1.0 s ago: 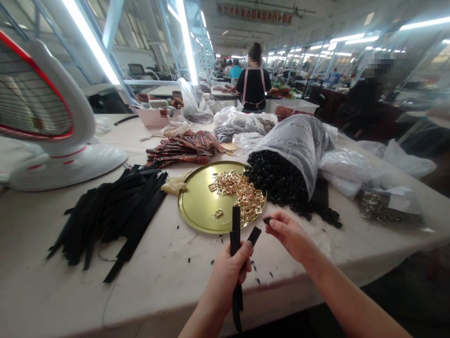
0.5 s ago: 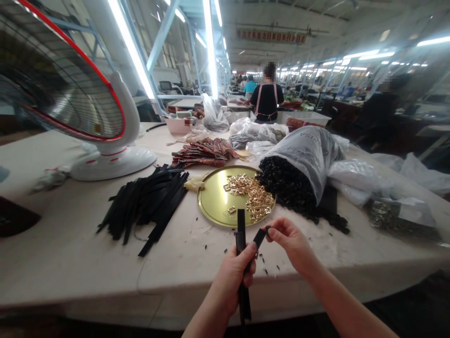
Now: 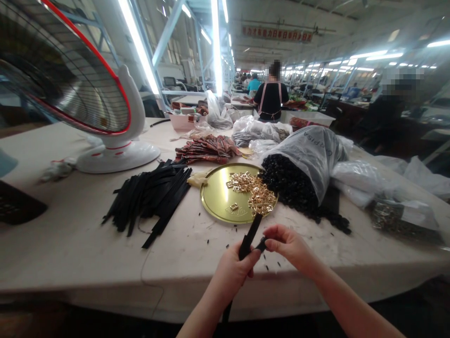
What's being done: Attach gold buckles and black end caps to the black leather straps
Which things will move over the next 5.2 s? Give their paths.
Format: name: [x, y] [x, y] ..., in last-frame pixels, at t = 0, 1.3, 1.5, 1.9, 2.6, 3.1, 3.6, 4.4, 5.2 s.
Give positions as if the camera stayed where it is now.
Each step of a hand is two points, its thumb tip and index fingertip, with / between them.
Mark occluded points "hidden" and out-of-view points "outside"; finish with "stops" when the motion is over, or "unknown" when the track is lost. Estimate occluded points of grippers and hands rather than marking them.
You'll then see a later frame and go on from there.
black leather strap with gold buckle: [259, 247] [263, 247] [265, 252] [265, 271] [266, 280] [263, 274] [263, 237] [269, 226] [269, 226]
black leather strap: [244, 250] [247, 253] [250, 257] [249, 273] [248, 278] [252, 269] [258, 226] [279, 261] [274, 245]
black leather strap: [245, 246] [249, 248] [252, 251] [250, 266] [250, 272] [253, 265] [258, 226] [279, 257] [266, 242]
left hand: [260, 249]/[255, 254] [263, 254]/[261, 256] [265, 265]/[265, 261] [264, 281]/[265, 277] [265, 282]/[264, 277] [265, 272]/[266, 274] [259, 233]/[259, 239] [277, 257]/[294, 278] [278, 248]/[277, 253]
right hand: [265, 243]/[264, 236] [267, 241]/[269, 250] [269, 241]/[277, 247] [267, 256]/[268, 253] [266, 265]/[271, 264] [265, 267]/[265, 264] [273, 234]/[271, 235] [296, 225]/[289, 234] [325, 218]/[323, 217]

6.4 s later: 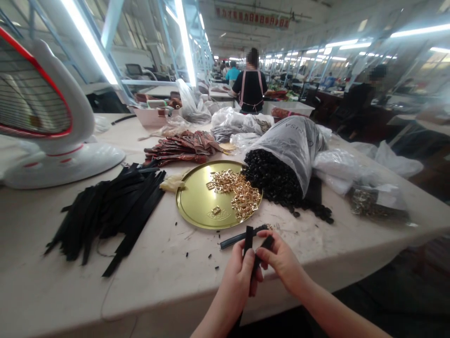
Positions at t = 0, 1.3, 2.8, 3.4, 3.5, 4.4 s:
black leather strap: [262, 253] [228, 246] [241, 241] [238, 241] [239, 239] [252, 251]
black leather strap: [248, 246] [219, 252] [229, 250] [226, 249] [228, 250] [239, 260]
left hand: [254, 247]/[256, 245] [238, 249]/[235, 250] [240, 253]/[241, 259] [237, 249]/[240, 251] [237, 251]/[239, 254] [252, 265]/[250, 267]
right hand: [258, 248]/[260, 236] [242, 260]/[242, 266] [235, 249]/[237, 247] [236, 243]/[238, 245] [238, 244]/[238, 245] [251, 256]/[250, 256]

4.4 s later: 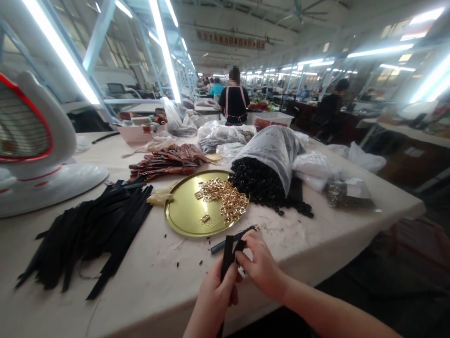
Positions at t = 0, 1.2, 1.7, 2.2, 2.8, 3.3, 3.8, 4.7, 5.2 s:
black leather strap: [238, 250] [236, 241] [240, 254] [240, 269] [233, 267] [234, 250] [241, 259] [244, 269] [242, 276]
black leather strap: [226, 259] [224, 245] [228, 258] [226, 270] [221, 267] [221, 256] [226, 257] [229, 273] [229, 282]
small black loop cap: hidden [268, 214] [240, 239] [242, 256] [236, 263] hidden hidden hidden hidden
left hand: [238, 261]/[238, 265] [239, 243]/[237, 248] [241, 260]/[241, 259] [236, 277]/[237, 279] [232, 274]/[231, 279] [233, 257]/[233, 257] [237, 264]/[226, 257] [240, 277]/[243, 275] [243, 291]/[245, 286]
right hand: [238, 254]/[237, 254] [267, 218]/[267, 216] [240, 239]/[240, 240] [240, 254]/[242, 256] [235, 258]/[239, 259] [235, 248]/[231, 253] [235, 255]/[231, 261] [249, 270]/[250, 268] [245, 266]/[255, 264]

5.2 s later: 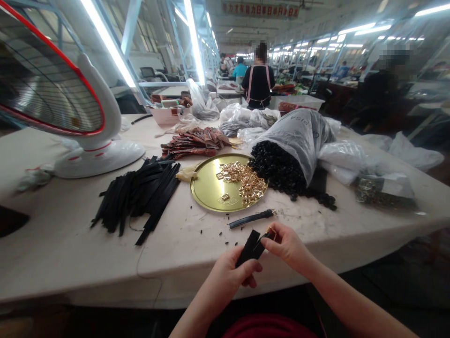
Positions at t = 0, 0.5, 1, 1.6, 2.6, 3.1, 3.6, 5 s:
black leather strap: [258, 249] [253, 241] [251, 236] [250, 236] [249, 238] [246, 239] [249, 242] [248, 238]
black leather strap: [246, 252] [240, 242] [239, 239] [243, 238] [241, 238] [237, 238] [238, 241] [240, 246]
gold buckle: [266, 236] [260, 231] [259, 225] [252, 226] [250, 230] [248, 229] [251, 232] [249, 235]
left hand: [258, 261]/[260, 258] [250, 246]/[250, 249] [250, 242]/[247, 248] [253, 239]/[254, 241] [248, 245]/[251, 245] [245, 245]/[249, 238] [246, 251]/[252, 240] [248, 253]/[252, 252]
right hand: [261, 241]/[270, 242] [259, 226]/[261, 235] [255, 232]/[260, 233] [254, 228]/[256, 234] [256, 238]/[257, 236] [254, 236]/[250, 232] [256, 235]/[253, 235] [253, 234]/[252, 235]

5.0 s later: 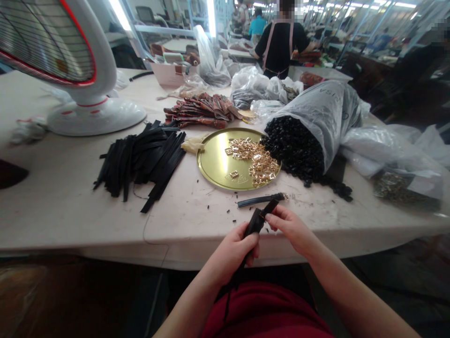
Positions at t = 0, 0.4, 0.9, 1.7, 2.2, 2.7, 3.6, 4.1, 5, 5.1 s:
black leather strap: [260, 221] [260, 218] [266, 218] [265, 219] [265, 224] [259, 238] [260, 227] [263, 231] [261, 248] [261, 248]
black leather strap: [251, 227] [247, 225] [252, 227] [250, 224] [249, 224] [247, 225] [250, 223] [253, 232] [246, 246] [247, 246]
gold buckle: [262, 217] [257, 223] [260, 224] [257, 225] [257, 222] [259, 223] [267, 213] [267, 217] [274, 232] [273, 233]
left hand: [260, 236]/[263, 235] [259, 224]/[260, 232] [263, 229]/[265, 236] [259, 226]/[258, 235] [258, 225]/[259, 232] [258, 229]/[262, 233] [261, 224]/[264, 229] [263, 235]/[263, 243] [258, 255]/[261, 260] [260, 254]/[264, 255]
right hand: [267, 217]/[264, 217] [264, 219]/[260, 221] [265, 222]/[259, 220] [266, 220]/[264, 215] [265, 233]/[260, 218] [261, 233]/[256, 220] [264, 214]/[268, 216] [268, 222]/[266, 227] [268, 237]/[268, 238] [267, 238]/[267, 238]

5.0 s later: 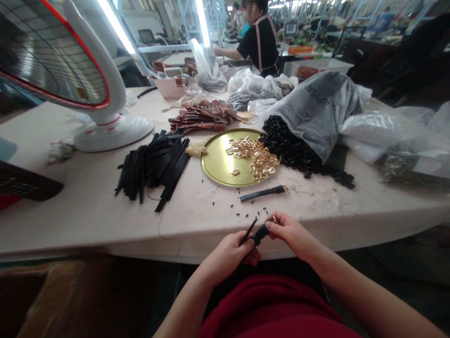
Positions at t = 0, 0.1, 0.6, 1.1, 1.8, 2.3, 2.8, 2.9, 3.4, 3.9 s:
black leather strap: [260, 235] [260, 235] [256, 231] [253, 222] [258, 237] [271, 260] [272, 273] [268, 274] [272, 267] [310, 258]
black leather strap: [247, 234] [248, 234] [246, 231] [246, 224] [245, 233] [252, 253] [258, 271] [248, 272] [261, 261] [298, 251]
gold buckle: [272, 220] [271, 221] [264, 219] [261, 213] [274, 238] [287, 263] hidden hidden hidden hidden
left hand: [257, 241]/[261, 246] [259, 240]/[264, 242] [254, 235]/[261, 232] [254, 226]/[252, 226] [253, 239]/[253, 244] [263, 261]/[260, 264] [267, 286]/[266, 267] [262, 286]/[263, 274] [271, 272]/[274, 267] [304, 259]/[301, 257]
right hand: [266, 224]/[267, 226] [265, 225]/[266, 226] [260, 224]/[264, 226] [256, 215]/[261, 219] [265, 236]/[253, 234] [272, 271]/[264, 257] [279, 276]/[277, 262] [277, 274]/[275, 262] [279, 269]/[280, 262] [324, 260]/[316, 256]

